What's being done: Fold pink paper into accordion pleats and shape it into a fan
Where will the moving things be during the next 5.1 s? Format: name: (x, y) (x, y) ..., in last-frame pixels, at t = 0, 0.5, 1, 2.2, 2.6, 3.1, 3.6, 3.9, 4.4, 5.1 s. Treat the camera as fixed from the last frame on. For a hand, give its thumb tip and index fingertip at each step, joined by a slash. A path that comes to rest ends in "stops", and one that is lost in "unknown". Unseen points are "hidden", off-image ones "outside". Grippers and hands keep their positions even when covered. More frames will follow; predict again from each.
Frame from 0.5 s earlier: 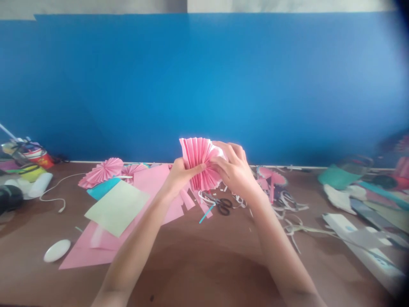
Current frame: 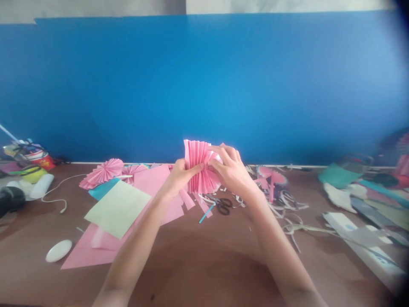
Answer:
right hand: (215, 166)/(210, 168) (214, 167)/(210, 171) (215, 166)/(209, 168) (212, 165)/(209, 164) (216, 162)/(212, 164) (223, 162)/(219, 161) (221, 159)/(217, 161) (217, 163)/(213, 162) (217, 163)/(212, 169) (212, 171)/(208, 158)

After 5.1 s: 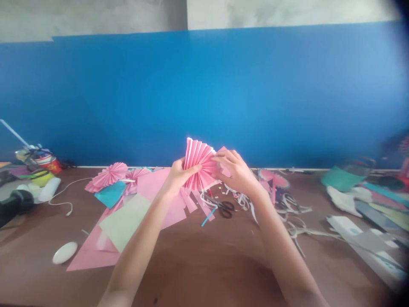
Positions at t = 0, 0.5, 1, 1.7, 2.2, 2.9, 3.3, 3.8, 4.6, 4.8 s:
pink pleated paper fan: (201, 165) (201, 165) (202, 166) (202, 166) (206, 168) (211, 164) (214, 165) (213, 169) (215, 167) (215, 166)
left hand: (203, 165)/(200, 160) (201, 163)/(199, 160) (204, 166)/(204, 161) (204, 165)/(203, 161) (202, 163)/(205, 164) (210, 176)/(201, 170) (207, 177)/(204, 177) (208, 177)/(204, 183) (215, 176)/(203, 158) (214, 174)/(210, 169)
right hand: (214, 173)/(209, 161) (216, 168)/(211, 165) (216, 167)/(213, 171) (216, 167)/(217, 167) (214, 168)/(214, 172) (217, 165)/(218, 169) (216, 166)/(220, 171) (216, 168)/(220, 174) (221, 166)/(221, 171) (221, 165)/(221, 170)

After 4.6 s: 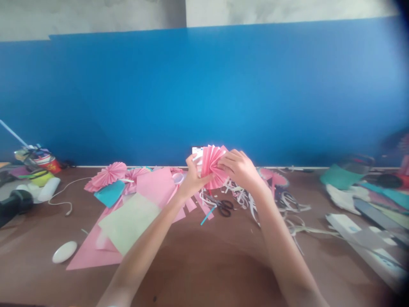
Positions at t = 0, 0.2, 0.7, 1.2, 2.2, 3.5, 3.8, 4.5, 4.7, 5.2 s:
pink pleated paper fan: (214, 166) (214, 165) (216, 165) (215, 165) (214, 166) (205, 159) (207, 155) (216, 150) stops
left hand: (214, 175)/(203, 157) (213, 173)/(209, 168) (202, 163)/(201, 165) (200, 160)/(200, 166) (207, 164)/(206, 170) (204, 164)/(204, 162) (203, 165)/(204, 161) (201, 163)/(204, 172) (206, 165)/(208, 175) (210, 167)/(211, 169)
right hand: (220, 164)/(220, 170) (221, 164)/(221, 169) (223, 163)/(222, 168) (223, 163)/(223, 168) (219, 163)/(218, 169) (207, 164)/(210, 161) (207, 163)/(211, 157) (214, 158)/(218, 157) (214, 160)/(218, 158) (214, 163)/(216, 159)

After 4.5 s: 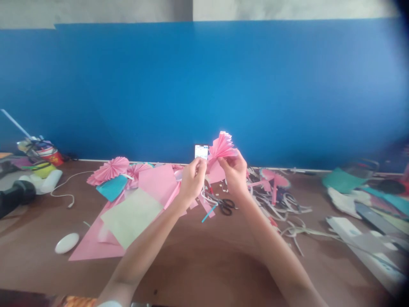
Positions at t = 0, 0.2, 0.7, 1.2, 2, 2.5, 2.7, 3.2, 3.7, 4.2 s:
pink pleated paper fan: (221, 148) (221, 148) (220, 150) (219, 150) (219, 150) (217, 153) (217, 153) (217, 154) (213, 167) (205, 166)
left hand: (206, 161)/(209, 170) (211, 162)/(213, 173) (215, 164)/(215, 167) (212, 161)/(215, 167) (212, 165)/(212, 166) (210, 164)/(210, 164) (210, 166)/(211, 166) (209, 161)/(209, 163) (211, 166)/(212, 169) (208, 161)/(208, 161)
right hand: (219, 156)/(223, 155) (219, 158)/(223, 156) (218, 161)/(220, 157) (219, 161)/(221, 157) (219, 160)/(221, 157) (218, 161)/(220, 159) (216, 161)/(219, 160) (213, 163)/(216, 161) (216, 170)/(217, 166) (212, 164)/(213, 166)

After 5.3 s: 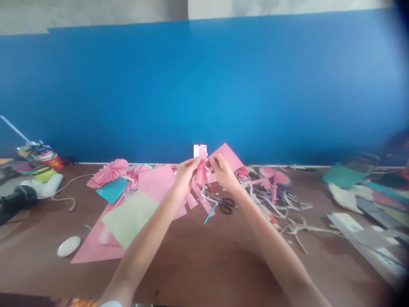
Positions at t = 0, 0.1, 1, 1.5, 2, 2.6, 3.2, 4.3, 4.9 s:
pink pleated paper fan: (201, 168) (201, 167) (202, 170) (204, 174) (205, 173) (204, 174) (213, 175) (217, 179) (212, 183)
left hand: (202, 158)/(203, 160) (202, 158)/(203, 161) (202, 162)/(203, 163) (205, 166)/(204, 171) (205, 165)/(204, 171) (204, 165)/(203, 170) (203, 165)/(204, 165) (208, 163)/(208, 168) (206, 163)/(207, 170)
right hand: (211, 159)/(211, 165) (212, 157)/(210, 162) (207, 166)/(207, 165) (211, 161)/(211, 167) (211, 166)/(210, 162) (209, 169)/(206, 172) (222, 155)/(224, 156) (220, 157)/(222, 157) (217, 157)/(220, 157)

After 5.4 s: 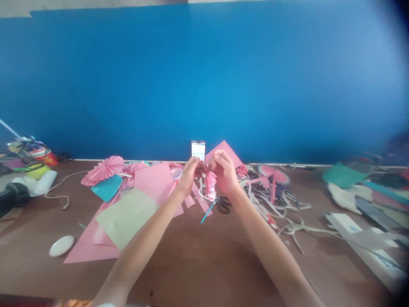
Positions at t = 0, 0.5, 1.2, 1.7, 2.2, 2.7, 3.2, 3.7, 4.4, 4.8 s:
pink pleated paper fan: (210, 184) (206, 184) (212, 183) (199, 189) (198, 183) (198, 181) (199, 181) (199, 181) (201, 181) (202, 185)
right hand: (214, 156)/(216, 157) (214, 156)/(217, 158) (212, 157)/(215, 160) (206, 163)/(206, 163) (205, 164)/(204, 162) (213, 157)/(211, 157) (212, 165)/(208, 165) (210, 170)/(206, 174) (209, 175)/(202, 172) (211, 177)/(199, 165)

